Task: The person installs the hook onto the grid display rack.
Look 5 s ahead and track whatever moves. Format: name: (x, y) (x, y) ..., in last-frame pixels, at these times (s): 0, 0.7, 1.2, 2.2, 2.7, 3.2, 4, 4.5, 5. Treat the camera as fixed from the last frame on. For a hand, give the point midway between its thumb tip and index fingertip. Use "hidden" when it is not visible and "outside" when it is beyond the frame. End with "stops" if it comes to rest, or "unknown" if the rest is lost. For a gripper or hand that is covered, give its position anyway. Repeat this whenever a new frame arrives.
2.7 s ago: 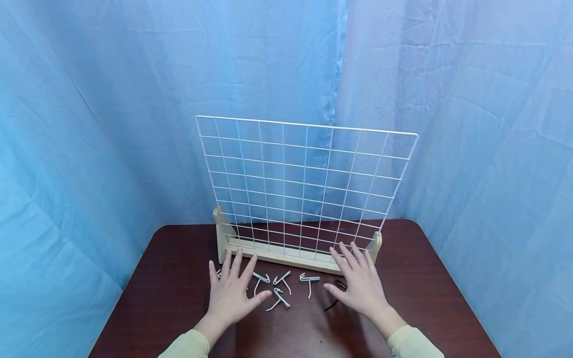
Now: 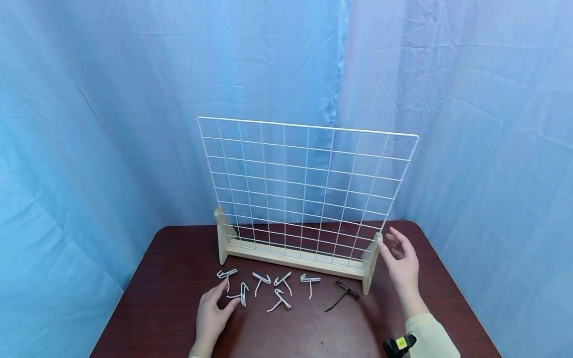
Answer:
left hand: (239, 287) (241, 290) (241, 290) (241, 292) stops

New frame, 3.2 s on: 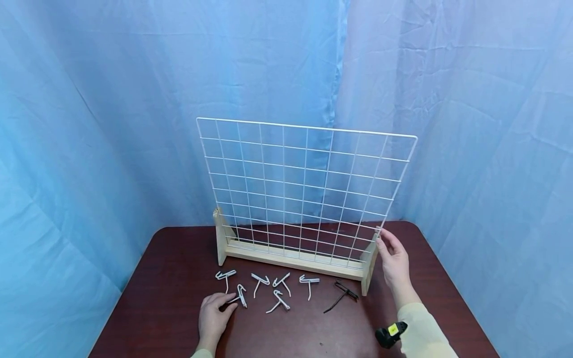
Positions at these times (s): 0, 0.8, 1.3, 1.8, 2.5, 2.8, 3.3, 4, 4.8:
white metal hook: (241, 296) (241, 298) (242, 300) (240, 300) (241, 299) (241, 292) (240, 279) (239, 264) (245, 240)
left hand: (240, 296) (241, 299) (241, 300) (241, 296) (241, 292) (241, 287) (238, 276) (239, 260) (244, 239)

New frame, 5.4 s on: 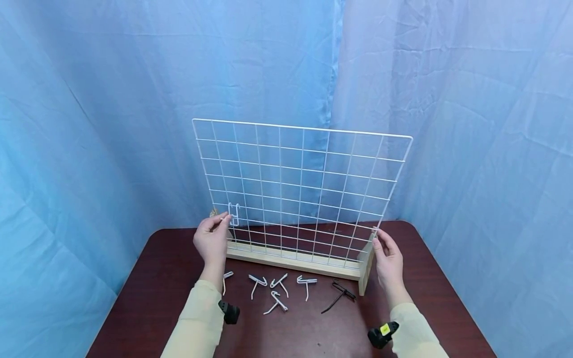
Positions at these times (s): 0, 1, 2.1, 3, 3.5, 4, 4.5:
white metal hook: (234, 215) (231, 197) (234, 202) stops
left hand: (233, 213) (233, 195) (239, 225) (240, 253) (246, 266) (251, 274) (254, 276)

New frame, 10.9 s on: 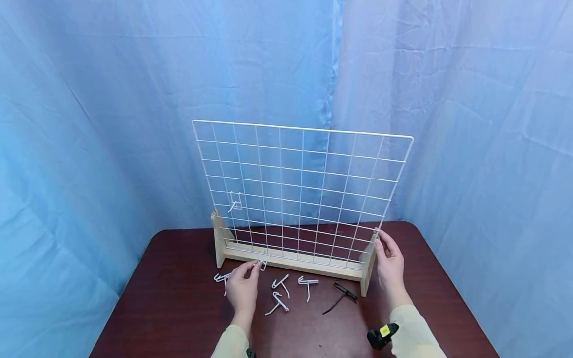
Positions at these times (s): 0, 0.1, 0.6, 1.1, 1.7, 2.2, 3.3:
white metal hook: (263, 262) (262, 257) (260, 243) (255, 226) (251, 210) (251, 204) (253, 205)
left hand: (263, 261) (262, 259) (260, 245) (256, 227) (253, 212) (252, 205) (256, 211)

